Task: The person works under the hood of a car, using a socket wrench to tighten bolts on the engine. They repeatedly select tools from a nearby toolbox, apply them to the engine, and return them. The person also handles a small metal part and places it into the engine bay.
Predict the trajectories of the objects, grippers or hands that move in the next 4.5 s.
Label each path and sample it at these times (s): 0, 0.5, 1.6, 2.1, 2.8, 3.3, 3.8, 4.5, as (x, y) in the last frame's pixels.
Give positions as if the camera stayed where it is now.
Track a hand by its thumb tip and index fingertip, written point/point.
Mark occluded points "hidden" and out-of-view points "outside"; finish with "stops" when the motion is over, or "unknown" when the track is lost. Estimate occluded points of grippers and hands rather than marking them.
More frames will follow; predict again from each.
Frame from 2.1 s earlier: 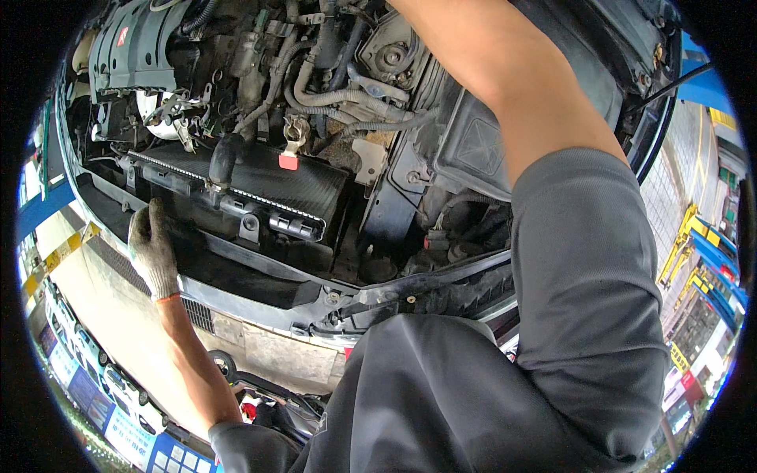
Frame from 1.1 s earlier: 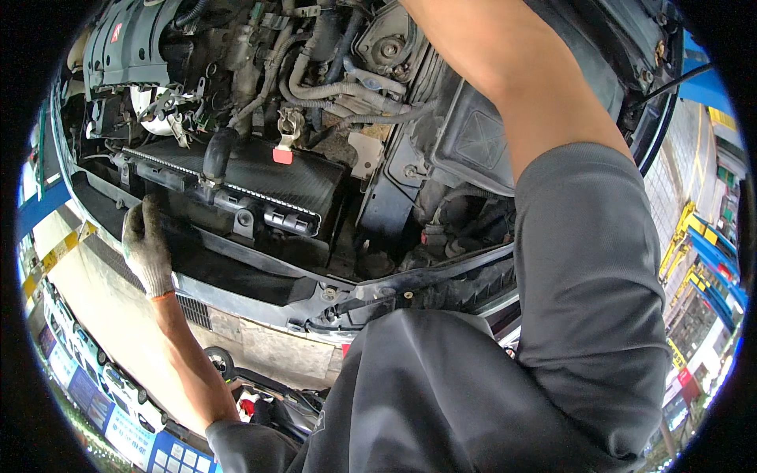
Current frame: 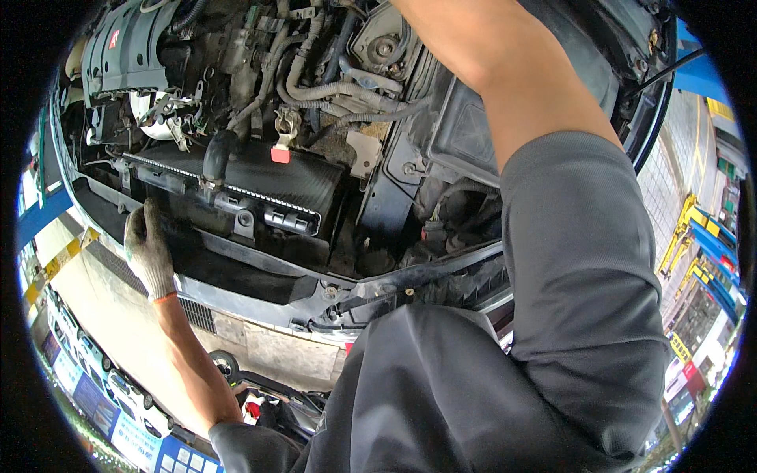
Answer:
ratchet socket wrench with long extension: hidden (372, 12) (393, 10) outside outside (557, 74) (541, 374) (523, 324)
left hand: (146, 204)/(146, 203) (147, 204)/(148, 206) (147, 205)/(146, 205) (149, 204)/(151, 206) (152, 193)/(151, 193) (154, 170)/(153, 167) (147, 146)/(148, 133) (229, 300)/(225, 276)
right hand: outside outside outside outside outside (585, 54)/(552, 97) (545, 384)/(542, 370) (535, 327)/(526, 325)

